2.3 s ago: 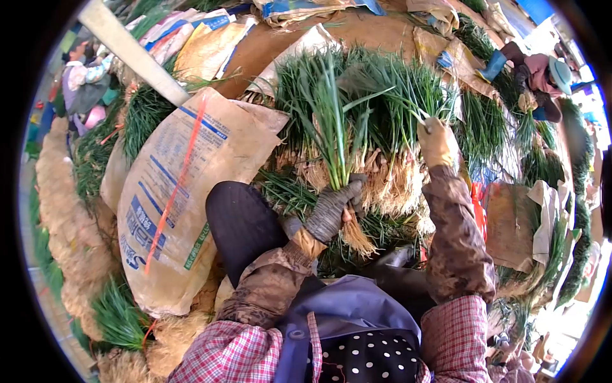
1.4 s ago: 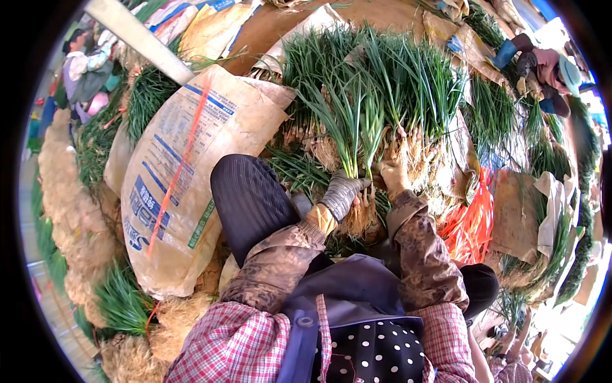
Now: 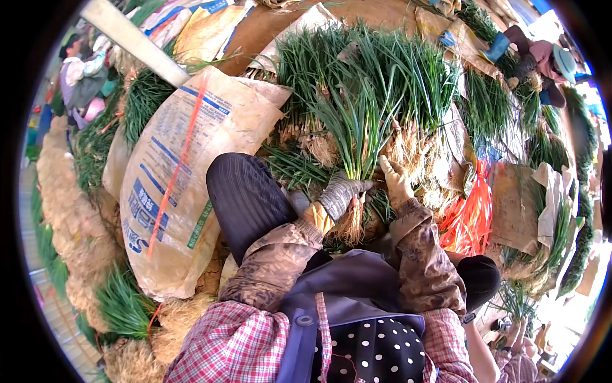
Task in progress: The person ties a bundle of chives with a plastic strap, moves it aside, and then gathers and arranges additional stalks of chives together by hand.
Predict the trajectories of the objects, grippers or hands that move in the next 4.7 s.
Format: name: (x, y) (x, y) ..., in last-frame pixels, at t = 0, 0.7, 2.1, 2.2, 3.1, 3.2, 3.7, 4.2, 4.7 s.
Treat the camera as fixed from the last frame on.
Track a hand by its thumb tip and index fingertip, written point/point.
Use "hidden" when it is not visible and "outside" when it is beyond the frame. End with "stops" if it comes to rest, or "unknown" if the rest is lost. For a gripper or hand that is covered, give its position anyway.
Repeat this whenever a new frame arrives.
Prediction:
bunch of green chives: (358, 153) (351, 146) (342, 136) (337, 132) (341, 131) (341, 132) (341, 133) (336, 126) (341, 130)
left hand: (372, 181)/(369, 181) (361, 178)/(351, 180) (359, 163)/(355, 168) (354, 163)/(350, 163) (360, 163)/(353, 166) (362, 162)/(355, 165) (361, 167)/(353, 173) (360, 156)/(359, 155) (369, 166)/(363, 167)
right hand: (382, 159)/(378, 162) (367, 168)/(368, 171) (361, 149)/(361, 150) (359, 164)/(362, 166) (357, 149)/(357, 148) (364, 151)/(364, 152) (355, 151)/(356, 145) (427, 150)/(432, 145) (377, 141)/(379, 142)

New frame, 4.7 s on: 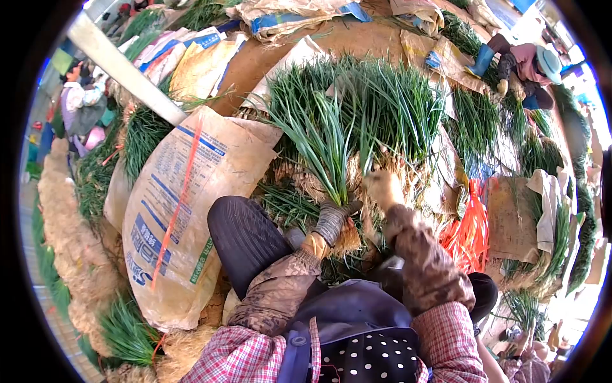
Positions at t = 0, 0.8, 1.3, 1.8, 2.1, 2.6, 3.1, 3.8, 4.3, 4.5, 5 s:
left hand: (358, 203)/(353, 204) (349, 196)/(346, 202) (352, 200)/(349, 206) (345, 198)/(341, 204) (347, 197)/(344, 207) (350, 202)/(345, 209) (349, 198)/(342, 207) (358, 204)/(355, 206) (357, 209)/(358, 211) (357, 210)/(344, 214) (353, 214)/(349, 207)
right hand: (366, 178)/(368, 178) (380, 154)/(391, 158) (360, 206)/(357, 202) (357, 210)/(364, 205) (371, 150)/(377, 151) (359, 201)/(363, 203) (377, 156)/(381, 155) (377, 205)/(379, 209) (358, 182)/(357, 185) (356, 196)/(359, 194) (365, 192)/(366, 190)

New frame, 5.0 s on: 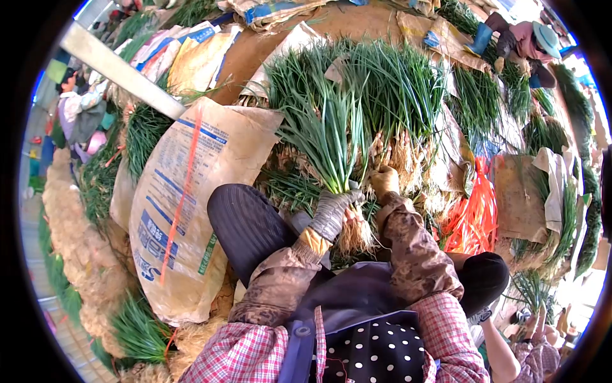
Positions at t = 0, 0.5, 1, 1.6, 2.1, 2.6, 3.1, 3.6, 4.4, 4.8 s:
bunch of green chives: (335, 161) (336, 159) (335, 161) (333, 154) (341, 157) (341, 158) (341, 154) (311, 138) (336, 153) (334, 152)
left hand: (358, 192)/(354, 186) (357, 190)/(355, 191) (357, 194)/(346, 200) (355, 190)/(352, 186) (364, 190)/(358, 191) (364, 192)/(368, 194) (362, 190)/(360, 188) (339, 165)/(337, 159) (358, 186)/(351, 191) (360, 187)/(346, 201)
right hand: (370, 170)/(371, 169) (362, 217)/(361, 214) (357, 188)/(357, 185) (380, 159)/(385, 162) (368, 171)/(366, 171) (372, 157)/(362, 157) (362, 205)/(365, 205) (376, 141)/(382, 143) (361, 178)/(362, 177) (352, 166)/(355, 165)

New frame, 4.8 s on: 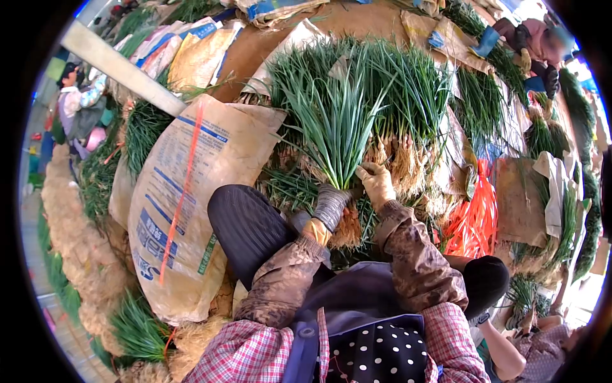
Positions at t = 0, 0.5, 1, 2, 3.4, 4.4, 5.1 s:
bunch of green chives: (338, 153) (320, 145) (335, 153) (343, 155) (335, 155) stops
left hand: (363, 189)/(348, 203) (354, 174)/(349, 170) (357, 184)/(355, 187) (360, 190)/(365, 194) (359, 185)/(360, 184) (354, 188)/(349, 192) (358, 189)/(353, 192)
right hand: (356, 168)/(358, 166) (372, 179)/(374, 173) (362, 208)/(363, 203) (364, 154)/(360, 158) (374, 211)/(369, 204) (374, 151)/(379, 151) (362, 173)/(364, 172)

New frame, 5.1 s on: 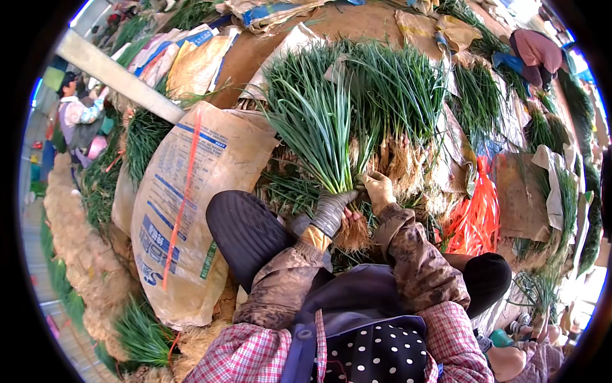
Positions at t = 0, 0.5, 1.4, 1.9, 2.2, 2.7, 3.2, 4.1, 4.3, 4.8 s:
left hand: (355, 191)/(351, 194) (361, 198)/(360, 204) (355, 182)/(356, 182) (356, 190)/(356, 191) (351, 186)/(353, 187) (346, 184)/(349, 177) (346, 182)/(349, 176) (357, 192)/(356, 192) (355, 192)/(355, 192) (352, 195)/(353, 193)
right hand: (359, 174)/(362, 173) (364, 181)/(365, 177) (371, 194)/(371, 192) (359, 164)/(361, 164) (361, 177)/(363, 176) (367, 184)/(374, 184) (372, 229)/(374, 225) (371, 191)/(365, 190) (368, 164)/(363, 169) (393, 161)/(396, 159)

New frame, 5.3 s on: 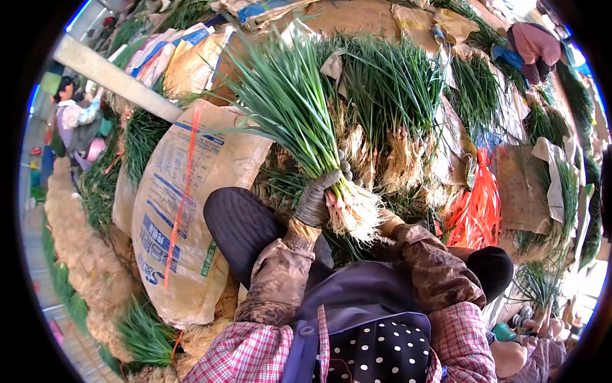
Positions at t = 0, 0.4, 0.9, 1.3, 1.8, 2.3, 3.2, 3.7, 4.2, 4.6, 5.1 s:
bunch of green chives: (311, 140) (323, 150) (323, 155) (328, 153) (325, 151) (334, 154) (321, 150) (326, 148) (339, 156) stops
left hand: (340, 174)/(341, 157) (346, 179)/(349, 186) (348, 184)/(346, 185) (350, 181)/(355, 180) (346, 182)/(349, 177) (353, 185)/(350, 196) (341, 190)/(334, 193) (341, 190)/(338, 189) (349, 195)/(343, 202) (354, 193)/(353, 194) (355, 190)/(353, 196)
right hand: (369, 224)/(371, 215) (349, 149)/(349, 150) (363, 187)/(372, 182) (359, 201)/(362, 200) (368, 162)/(373, 164) (361, 169)/(362, 169) (346, 225)/(353, 229) (339, 201)/(342, 193) (367, 181)/(366, 181) (365, 169)/(365, 175) (367, 172)/(369, 173)

